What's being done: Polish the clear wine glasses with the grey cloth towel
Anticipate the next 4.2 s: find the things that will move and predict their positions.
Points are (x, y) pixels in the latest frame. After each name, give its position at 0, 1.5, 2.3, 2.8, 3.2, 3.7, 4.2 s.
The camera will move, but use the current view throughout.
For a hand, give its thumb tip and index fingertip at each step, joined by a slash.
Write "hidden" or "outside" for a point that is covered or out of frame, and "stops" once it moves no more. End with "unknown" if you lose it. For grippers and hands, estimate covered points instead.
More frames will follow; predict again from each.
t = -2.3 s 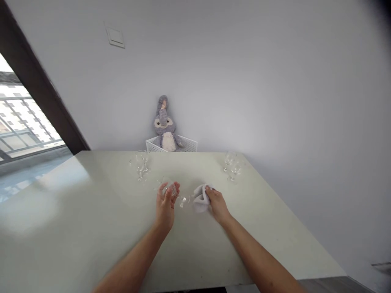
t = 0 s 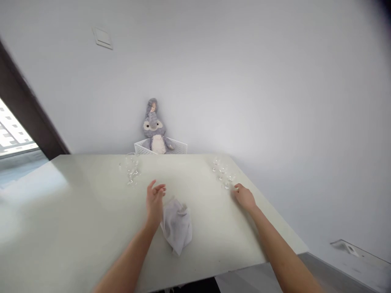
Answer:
grey cloth towel: (177, 225) (179, 198) (175, 209) (177, 215) (177, 213) (178, 206) (181, 208)
clear wine glass: (130, 173) (166, 189) (167, 191) (169, 189) (168, 191) (171, 196) (176, 193)
left hand: (162, 190)/(157, 182) (170, 189)/(164, 181) (168, 189)/(172, 186) (173, 193)/(175, 185) (174, 194)/(175, 185) (167, 188)/(174, 193) (173, 197)/(176, 190)
right hand: (233, 190)/(232, 188) (180, 195)/(176, 188) (173, 206)/(168, 202) (178, 196)/(173, 198) (180, 192)/(176, 195) (172, 208)/(169, 208) (185, 188)/(185, 194)

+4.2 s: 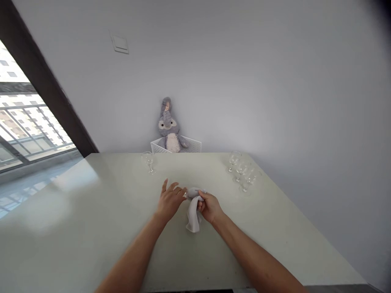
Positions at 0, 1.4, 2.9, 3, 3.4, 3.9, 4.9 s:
grey cloth towel: (194, 211) (200, 193) (188, 189) (187, 193) (167, 207) stops
clear wine glass: (188, 194) (194, 195) (170, 187) (167, 187) (186, 196) (227, 191) (258, 195)
left hand: (186, 197)/(189, 190) (192, 202)/(192, 192) (168, 184)/(161, 182) (167, 183)/(158, 181) (190, 202)/(176, 185) (191, 198)/(184, 183) (195, 172)/(190, 161)
right hand: (198, 188)/(198, 194) (205, 182)/(200, 184) (188, 201)/(186, 199) (184, 205)/(183, 204) (191, 201)/(190, 193) (220, 196)/(219, 197) (199, 271)/(187, 271)

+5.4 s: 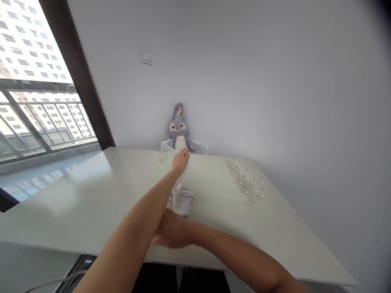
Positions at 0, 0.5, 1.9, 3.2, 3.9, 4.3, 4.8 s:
grey cloth towel: (182, 200) (178, 197) (183, 188) (183, 191) (182, 187) (188, 184) (184, 185)
clear wine glass: (161, 158) hidden (179, 172) stops

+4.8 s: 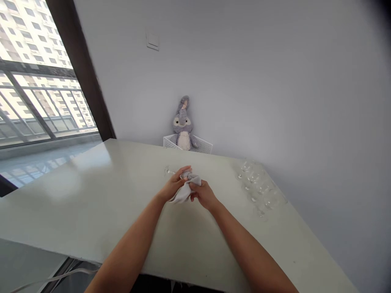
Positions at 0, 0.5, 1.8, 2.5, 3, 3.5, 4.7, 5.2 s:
grey cloth towel: (186, 190) (186, 187) (193, 178) (198, 193) (202, 200) hidden (227, 208) (220, 207)
clear wine glass: (181, 175) (183, 177) (182, 172) (191, 184) (198, 189) (194, 175) (214, 200) (215, 186)
left hand: (187, 178)/(191, 168) (184, 174)/(190, 170) (185, 176)/(189, 168) (193, 185)/(197, 181) (195, 191)/(197, 184) (188, 182)/(188, 178) (207, 207)/(211, 201) (207, 199)/(211, 189)
right hand: (190, 185)/(186, 184) (187, 189)/(184, 183) (191, 181)/(190, 181) (201, 191)/(200, 191) (205, 199)/(202, 197) unknown

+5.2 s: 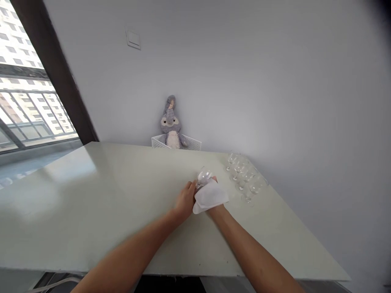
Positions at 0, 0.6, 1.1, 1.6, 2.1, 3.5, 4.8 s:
grey cloth towel: (210, 197) (197, 195) (189, 205) (195, 201) (189, 189) (179, 215) (178, 216)
clear wine glass: (203, 178) (202, 173) (183, 179) (181, 175) (173, 173) (232, 187) (263, 204)
left hand: (197, 192)/(200, 182) (193, 182)/(191, 172) (189, 177)/(182, 172) (183, 176)/(183, 168) (177, 170)/(170, 166) (195, 185)/(192, 175) (169, 219)/(177, 210)
right hand: (211, 175)/(199, 184) (196, 184)/(195, 185) (192, 194)/(191, 191) (197, 188)/(195, 192) (198, 187)/(193, 181) (222, 195)/(222, 201) (184, 211)/(181, 209)

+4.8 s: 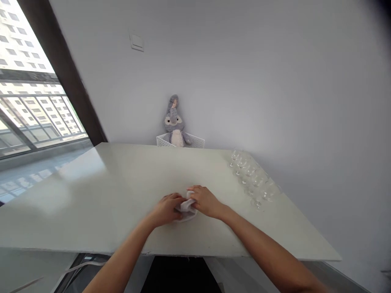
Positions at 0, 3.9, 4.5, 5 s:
grey cloth towel: (187, 208) (174, 227) (166, 219) (166, 219)
clear wine glass: (263, 196) (263, 196) (264, 198) (227, 187)
left hand: (179, 210)/(186, 203) (173, 221)/(182, 211) (171, 210)/(170, 200) (221, 198)/(215, 184)
right hand: (192, 203)/(189, 202) (172, 232)/(167, 213) (266, 206)/(268, 200) (252, 199)/(251, 191)

